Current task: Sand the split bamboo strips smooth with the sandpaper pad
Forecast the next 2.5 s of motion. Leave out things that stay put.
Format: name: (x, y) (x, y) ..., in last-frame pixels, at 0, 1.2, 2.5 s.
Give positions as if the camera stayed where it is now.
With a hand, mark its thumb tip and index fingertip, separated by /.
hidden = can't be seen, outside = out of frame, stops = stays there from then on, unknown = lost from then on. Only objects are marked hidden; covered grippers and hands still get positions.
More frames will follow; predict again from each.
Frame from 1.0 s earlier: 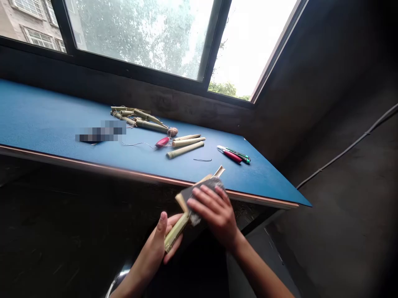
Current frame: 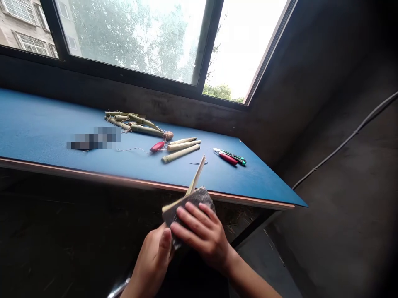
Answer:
split bamboo strip: (188, 193) (197, 199) (205, 209)
dark sandpaper pad: (189, 215) (213, 214) (224, 186)
left hand: (173, 225)/(181, 245) (182, 229)/(185, 229) (191, 232)/(195, 246)
right hand: (202, 215)/(187, 207) (224, 220)/(207, 211) (223, 202)/(208, 194)

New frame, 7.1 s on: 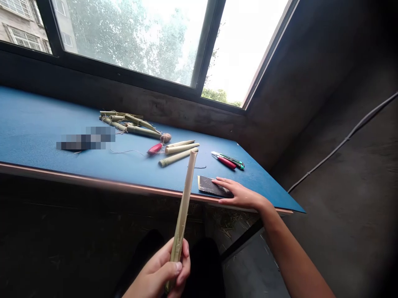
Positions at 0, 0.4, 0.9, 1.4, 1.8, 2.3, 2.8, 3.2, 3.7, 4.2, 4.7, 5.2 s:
split bamboo strip: (183, 215) (177, 212) (188, 201) (184, 216) (185, 213) (189, 218) (189, 220) (186, 217) (192, 216) (189, 213) (182, 214) (183, 212)
dark sandpaper pad: (215, 187) (226, 183) (184, 244) (214, 233) (205, 227) (222, 211) (209, 227) (215, 211) (222, 215) (234, 189) (221, 195) (206, 234)
left hand: (187, 259)/(189, 257) (183, 237)/(186, 239) (182, 229)/(184, 221) (172, 227)/(183, 233) (175, 235)/(183, 230) (175, 258)/(184, 236) (176, 256)/(186, 250) (175, 257)/(183, 249) (184, 255)/(190, 245) (179, 258)/(185, 245) (170, 264)/(178, 249) (170, 257)/(176, 251)
right hand: (218, 202)/(211, 182) (236, 196)/(229, 189) (194, 248)/(180, 246) (218, 226)/(202, 219) (210, 226)/(195, 218) (219, 210)/(206, 205) (211, 214)/(201, 212) (214, 205)/(203, 203) (223, 212)/(210, 205) (222, 202)/(210, 196) (220, 193)/(210, 189) (205, 235)/(189, 229)

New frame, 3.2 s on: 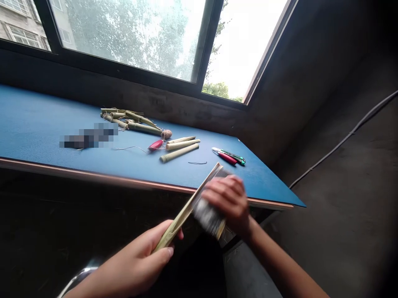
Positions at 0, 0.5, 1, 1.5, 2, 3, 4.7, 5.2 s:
split bamboo strip: (187, 209) (193, 208) (190, 205) (184, 206) (184, 205) (185, 205) (178, 205) (180, 212)
dark sandpaper pad: (215, 204) (222, 207) (234, 182) (221, 189) (206, 224) (221, 187) (258, 175) (201, 229)
left hand: (177, 247)/(185, 240) (185, 244)/(191, 236) (181, 246)/(187, 235) (172, 252)/(180, 239) (172, 246)/(178, 240) (169, 248)/(171, 254) (163, 256)/(162, 260) (169, 257)/(172, 260)
right hand: (214, 198)/(204, 196) (223, 204)/(210, 197) (223, 195)/(211, 189) (220, 186)/(210, 183) (205, 225)/(190, 220) (212, 199)/(199, 199) (257, 171)/(246, 164) (203, 211)/(192, 210)

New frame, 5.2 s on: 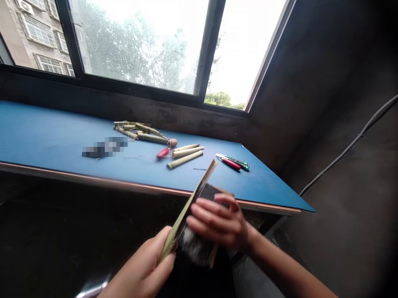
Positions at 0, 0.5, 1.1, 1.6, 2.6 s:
dark sandpaper pad: (205, 225) (211, 197) (199, 219) (219, 178) (204, 221)
left hand: (177, 251)/(179, 255) (174, 241)/(176, 251) (172, 242)/(178, 247) (172, 244)/(177, 250) (173, 247)/(178, 254)
right hand: (206, 209)/(197, 208) (210, 198)/(198, 195) (201, 207)/(190, 206) (207, 200)/(196, 194) (207, 208)/(195, 207)

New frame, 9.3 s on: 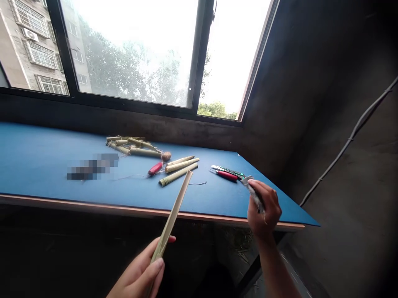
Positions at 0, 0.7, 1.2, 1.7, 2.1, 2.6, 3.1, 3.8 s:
split bamboo strip: hidden (183, 223) (182, 222) (176, 209) (178, 219) (181, 222) (180, 225) (179, 221)
dark sandpaper pad: (254, 195) (220, 202) (201, 233) (200, 231) (192, 234) (216, 203) (242, 188) (202, 229)
right hand: (249, 194)/(244, 184) (208, 217)/(199, 209) (207, 220)/(198, 213) (198, 232)/(187, 225) (196, 222)/(186, 216) (206, 213)/(197, 205) (242, 188)/(234, 180) (201, 227)/(189, 219)

